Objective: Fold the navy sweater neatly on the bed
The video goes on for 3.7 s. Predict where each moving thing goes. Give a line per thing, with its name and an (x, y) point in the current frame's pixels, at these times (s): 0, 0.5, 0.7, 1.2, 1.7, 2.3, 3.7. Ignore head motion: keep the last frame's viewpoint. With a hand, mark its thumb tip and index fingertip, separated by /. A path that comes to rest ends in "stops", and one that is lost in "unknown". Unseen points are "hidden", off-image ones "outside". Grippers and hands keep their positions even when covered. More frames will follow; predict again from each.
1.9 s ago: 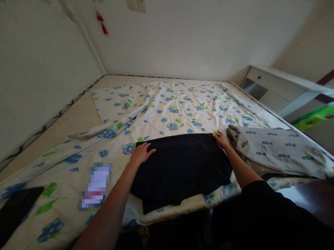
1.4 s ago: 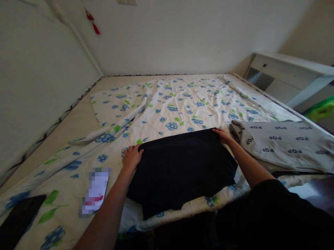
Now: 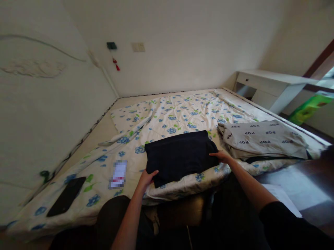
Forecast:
left hand: (160, 169)/(155, 165) (152, 172)/(144, 165) (148, 162)/(140, 159) (144, 166)/(144, 166) (148, 158)/(146, 160) (179, 182)/(179, 175) (168, 167)/(169, 168)
right hand: (208, 154)/(211, 154) (214, 159)/(217, 157) (215, 153)/(218, 152) (218, 155)/(220, 154) (213, 150)/(214, 150) (203, 165)/(202, 160) (199, 170)/(204, 169)

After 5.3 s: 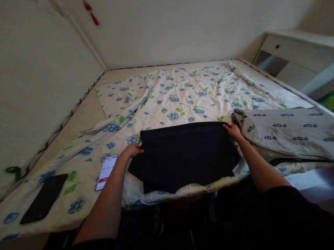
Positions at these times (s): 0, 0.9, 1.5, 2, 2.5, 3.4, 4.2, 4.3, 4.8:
left hand: (143, 152)/(141, 152) (167, 144)/(164, 135) (157, 148)/(159, 138) (154, 150)/(155, 139) (152, 151)/(154, 139) (155, 147)/(155, 136) (155, 148)/(156, 136) (155, 149)/(156, 137) (155, 148)/(151, 136)
right hand: (221, 126)/(222, 131) (195, 137)/(196, 129) (161, 146)/(165, 136) (202, 139)/(205, 133) (160, 143)/(162, 134) (213, 123)/(214, 125) unknown

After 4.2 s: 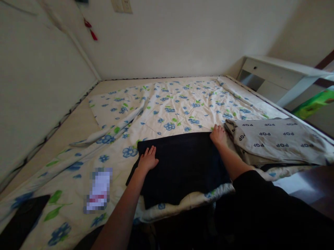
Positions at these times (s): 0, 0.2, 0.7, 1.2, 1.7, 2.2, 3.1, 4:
navy sweater: (179, 167) (179, 167) (179, 167) (179, 167) (186, 167) (186, 167) (187, 166) (183, 164)
left hand: (156, 159)/(156, 148) (156, 160)/(156, 148) (155, 160)/(150, 147) (153, 172)/(151, 159) (162, 220)/(152, 231) unknown

